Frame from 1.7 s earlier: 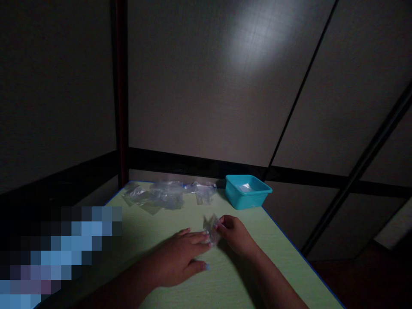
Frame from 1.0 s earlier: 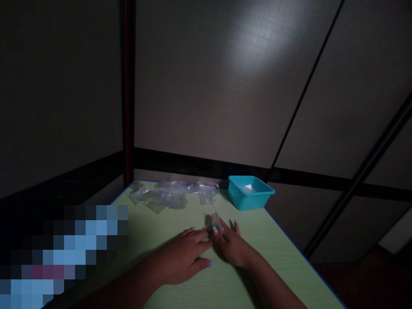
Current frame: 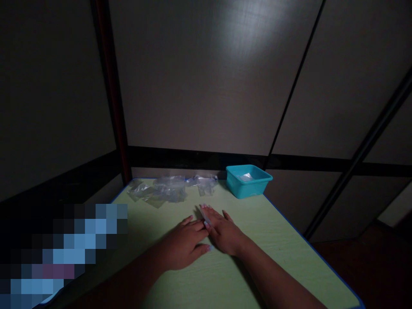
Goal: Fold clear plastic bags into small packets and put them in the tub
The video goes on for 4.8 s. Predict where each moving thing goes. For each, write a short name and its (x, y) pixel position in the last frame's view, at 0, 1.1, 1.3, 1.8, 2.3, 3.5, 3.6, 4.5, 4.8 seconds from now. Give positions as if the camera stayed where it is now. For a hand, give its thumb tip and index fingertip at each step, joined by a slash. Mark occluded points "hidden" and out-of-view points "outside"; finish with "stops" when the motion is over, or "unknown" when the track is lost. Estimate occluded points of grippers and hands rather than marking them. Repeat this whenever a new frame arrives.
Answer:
clear plastic bag: (202, 215) (204, 218) (203, 222) (204, 226) (202, 229) (200, 220) (205, 230) (199, 225) (200, 226)
left hand: (209, 249)/(216, 236) (206, 237)/(211, 232) (193, 211)/(196, 215) (201, 218)/(201, 226) (199, 224)/(201, 223) (210, 250)/(216, 224) (210, 254)/(213, 224) (200, 225)/(201, 206) (202, 235)/(202, 212)
right hand: (207, 224)/(201, 208) (207, 228)/(202, 208) (208, 230)/(201, 209) (209, 232)/(200, 210) (206, 237)/(201, 212) (213, 223)/(207, 201) (213, 227)/(204, 204) (201, 237)/(196, 215) (202, 237)/(200, 210)

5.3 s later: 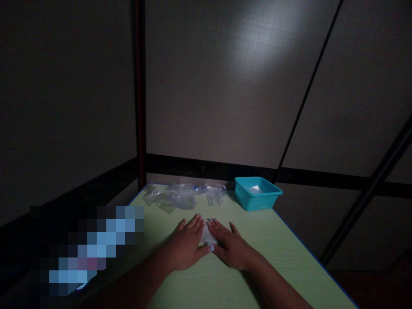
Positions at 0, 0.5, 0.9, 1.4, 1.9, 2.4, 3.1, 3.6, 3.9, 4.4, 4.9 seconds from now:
left hand: (212, 248)/(208, 223) (212, 246)/(216, 222) (210, 243)/(216, 221) (200, 234)/(204, 228) (200, 239)/(202, 227) (203, 243)/(202, 228) (204, 246)/(201, 228) (205, 247)/(202, 229) (205, 247)/(202, 228) (205, 247)/(202, 227) (213, 248)/(214, 241)
right hand: (212, 248)/(208, 224) (212, 250)/(208, 224) (213, 249)/(209, 221) (218, 240)/(211, 225) (218, 243)/(213, 227) (218, 243)/(214, 226) (218, 243)/(215, 226) (222, 233)/(219, 219) (218, 238)/(215, 220) (215, 247)/(211, 226) (215, 248)/(211, 226)

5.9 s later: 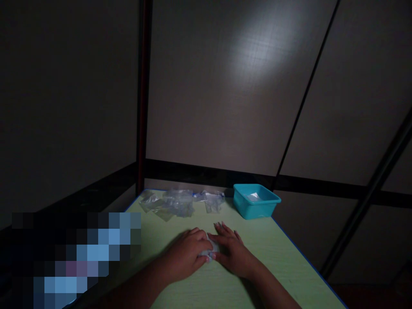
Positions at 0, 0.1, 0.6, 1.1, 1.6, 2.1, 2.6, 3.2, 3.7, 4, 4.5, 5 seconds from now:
left hand: (208, 260)/(214, 254) (208, 259)/(214, 256) (209, 260)/(214, 255) (210, 260)/(214, 254) (209, 261)/(215, 255) (210, 262)/(214, 256) (210, 261)/(215, 255) (210, 262)/(217, 250) (212, 258)/(219, 246) (211, 258)/(214, 253) (210, 256)/(214, 253) (211, 259)/(221, 243)

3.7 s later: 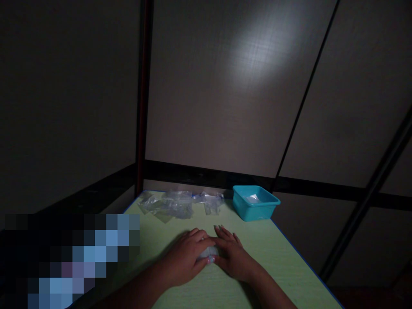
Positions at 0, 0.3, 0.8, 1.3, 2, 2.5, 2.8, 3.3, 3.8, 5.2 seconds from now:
left hand: (211, 261)/(218, 249) (210, 261)/(213, 256) (209, 259)/(213, 255) (210, 262)/(220, 245) (202, 254)/(203, 248) (202, 258)/(199, 243) (202, 258)/(198, 241) stops

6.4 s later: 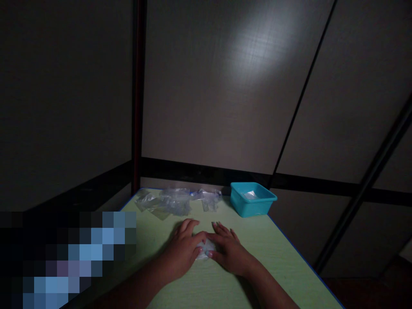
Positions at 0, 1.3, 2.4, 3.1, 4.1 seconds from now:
left hand: (198, 248)/(204, 243) (197, 252)/(197, 242) (201, 251)/(201, 238) (199, 253)/(197, 237) (200, 255)/(195, 235)

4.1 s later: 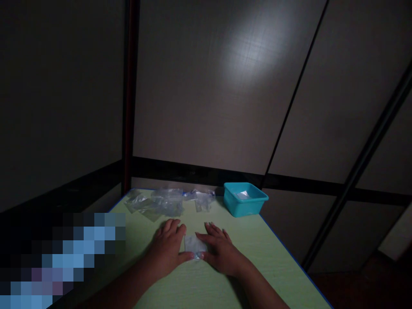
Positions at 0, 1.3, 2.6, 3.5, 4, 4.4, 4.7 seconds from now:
left hand: (192, 256)/(187, 236) (195, 258)/(199, 253) (195, 262)/(204, 253) (191, 256)/(193, 241) (192, 256)/(195, 246) (193, 264)/(191, 244) (193, 266)/(190, 244)
right hand: (201, 259)/(198, 234) (223, 221)/(218, 228) (214, 226)/(209, 233) (205, 244)/(202, 233) (226, 216)/(217, 218) (221, 223)/(214, 228) (215, 227)/(209, 231)

